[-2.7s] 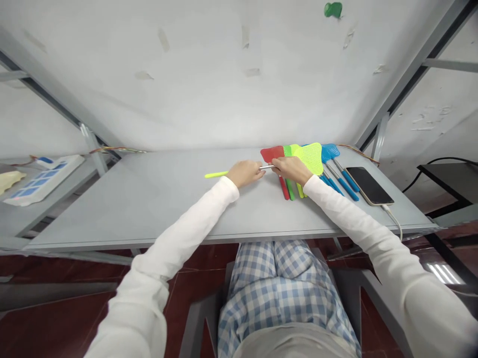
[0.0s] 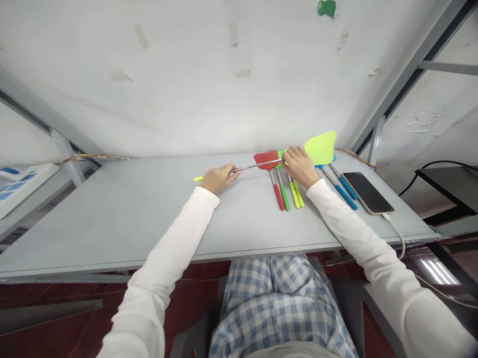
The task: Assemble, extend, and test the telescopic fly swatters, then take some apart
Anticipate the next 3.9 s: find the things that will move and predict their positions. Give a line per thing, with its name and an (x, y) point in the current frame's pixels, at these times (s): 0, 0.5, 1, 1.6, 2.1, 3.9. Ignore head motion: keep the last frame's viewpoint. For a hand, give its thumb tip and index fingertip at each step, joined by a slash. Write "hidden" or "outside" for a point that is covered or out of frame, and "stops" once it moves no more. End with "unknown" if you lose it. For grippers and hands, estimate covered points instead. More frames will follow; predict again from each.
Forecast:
yellow telescopic fly swatter: (265, 163) (274, 169) (255, 172) (253, 169) (260, 172) hidden
left hand: (240, 172)/(235, 173) (245, 177)/(239, 178) (193, 184)/(191, 186) (174, 187)/(169, 191) (203, 180)/(199, 182) unknown
right hand: (281, 160)/(282, 161) (282, 164)/(291, 171) (308, 154)/(316, 162) (321, 157)/(325, 153) (314, 167)/(319, 165) (313, 167)/(315, 155)

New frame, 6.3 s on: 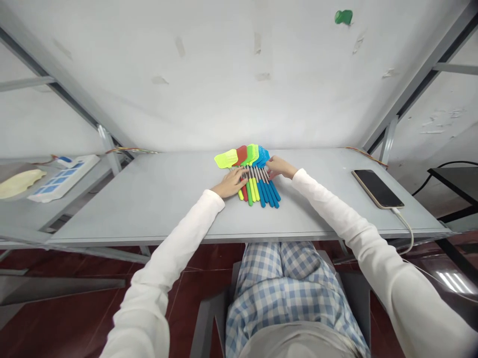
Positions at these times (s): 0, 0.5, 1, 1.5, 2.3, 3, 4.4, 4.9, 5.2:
yellow telescopic fly swatter: (234, 173) (226, 174) (209, 170) (181, 171) stops
bunch of colorful fly swatters: (256, 175) (253, 176) (232, 173) (207, 173) stops
blue fly swatter head: hidden hidden hidden hidden (231, 154) (290, 172) (284, 153) (294, 162) (294, 162)
metal telescopic swatter rod: hidden hidden hidden hidden hidden (267, 173) (254, 168) (262, 173) (261, 172)
blue swatter handle grip: hidden hidden hidden hidden (212, 189) (240, 175) (232, 177) (237, 178) (236, 178)
left hand: (248, 178)/(249, 170) (282, 192)/(281, 178) (248, 187)/(254, 177) (220, 185)/(227, 176) (238, 171)/(231, 167) (266, 175)/(266, 173) (268, 166)/(265, 166) (273, 172)/(272, 171) (273, 171)/(272, 171)

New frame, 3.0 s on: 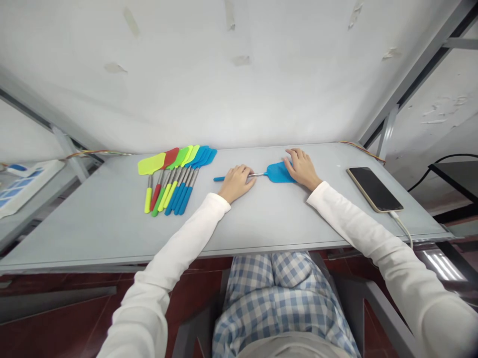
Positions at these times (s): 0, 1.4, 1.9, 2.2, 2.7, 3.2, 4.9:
blue fly swatter head: (279, 173) (271, 152) (283, 162) (282, 162) (285, 163) (288, 154) (291, 166)
metal telescopic swatter rod: (254, 175) (239, 170) (248, 175) (247, 174) (248, 174) (255, 174) (251, 176)
blue swatter handle grip: (222, 179) (212, 182) (219, 183) (218, 183) (219, 181) (229, 188) (223, 183)
left hand: (252, 177)/(253, 174) (253, 167)/(252, 166) (259, 174)/(260, 172) (259, 173)/(259, 172) (260, 174)/(261, 171) (267, 173)/(268, 171) (258, 176)/(264, 175)
right hand: (286, 159)/(286, 152) (278, 171)/(271, 164) (292, 161)/(292, 158) (298, 159)/(294, 161) (294, 161)/(296, 164) (274, 170)/(268, 164) unknown

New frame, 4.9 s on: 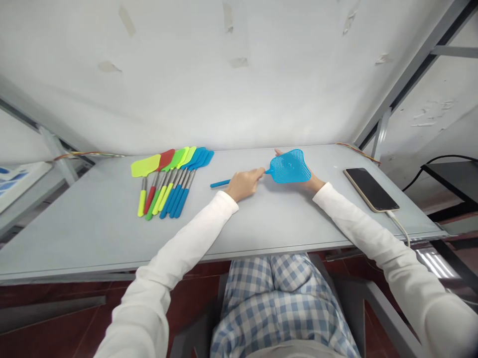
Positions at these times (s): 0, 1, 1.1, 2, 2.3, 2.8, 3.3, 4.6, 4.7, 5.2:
blue fly swatter head: (289, 167) (285, 169) (277, 158) (287, 173) (292, 186) (279, 160) (274, 161) (276, 164) (276, 162) (285, 175)
metal telescopic swatter rod: (249, 177) (252, 177) (245, 173) (246, 171) (253, 176) (245, 173) (241, 170) (238, 169) (238, 169) (243, 171)
blue swatter handle grip: (220, 184) (222, 183) (217, 184) (217, 171) (222, 170) (216, 181) (212, 179) (207, 172) (207, 174) (211, 171)
left hand: (257, 177)/(262, 176) (257, 180)/(265, 177) (252, 173)/(258, 172) (252, 176)/(260, 175) (257, 181)/(266, 181) (253, 173)/(259, 174) (248, 172)/(255, 170) (244, 172)/(251, 171) (244, 171)/(252, 170) (249, 174)/(256, 174)

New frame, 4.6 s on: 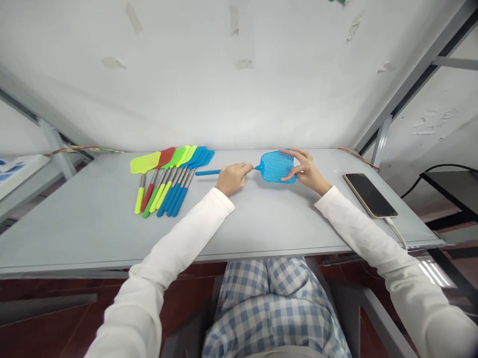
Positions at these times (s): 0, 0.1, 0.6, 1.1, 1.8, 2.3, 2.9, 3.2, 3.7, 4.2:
blue fly swatter head: (277, 166) (277, 164) (285, 177) (286, 188) (304, 175) (296, 159) stops
metal telescopic swatter rod: (238, 170) (238, 170) (243, 172) (245, 170) (224, 152) (236, 171) (240, 176) (268, 146) (286, 172) (295, 169)
blue swatter handle grip: (208, 172) (208, 174) (212, 171) (210, 172) (238, 183) (256, 191) (257, 199) (263, 181) (269, 181) (279, 189)
left hand: (245, 173)/(252, 172) (244, 172)/(252, 171) (249, 176)/(256, 175) (252, 171)/(259, 171) (223, 146)/(230, 153) (232, 151)/(230, 169) (241, 156)/(234, 171) (267, 170)/(268, 171) (273, 184)/(270, 185) (285, 187)/(270, 193)
right hand: (289, 169)/(285, 180) (293, 166)/(285, 177) (296, 155)/(286, 171) (283, 187)/(278, 170) (293, 169)/(298, 162) (305, 168)/(294, 167) (252, 196)/(255, 200) (263, 176)/(262, 182) (294, 152)/(299, 168) (295, 147)/(305, 164)

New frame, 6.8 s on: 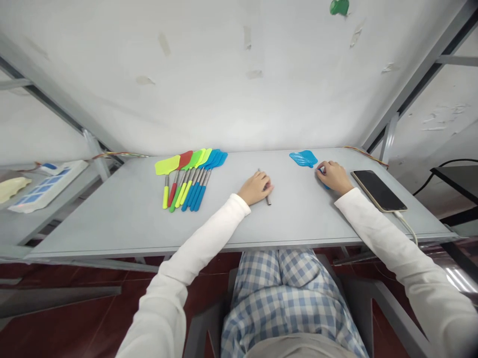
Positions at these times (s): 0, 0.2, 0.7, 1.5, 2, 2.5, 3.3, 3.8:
metal telescopic swatter rod: (264, 187) (242, 186) (230, 184) (228, 187) stops
blue telescopic fly swatter: (208, 177) (208, 177) (208, 177) (208, 177) (221, 175) (278, 171) (285, 175) (283, 178)
left hand: (272, 187)/(270, 188) (247, 187)/(249, 186) (223, 186)/(226, 183) (212, 185)/(206, 180) (221, 181)/(218, 183) (279, 182)/(273, 166) (295, 159)/(291, 171) (289, 161)/(286, 172)
right hand: (319, 172)/(319, 169) (317, 173)/(317, 171) (316, 174)/(315, 172) (317, 170)/(315, 169) (313, 167)/(309, 169) (278, 154)/(287, 146) (285, 149)/(291, 158) (284, 150)/(287, 149)

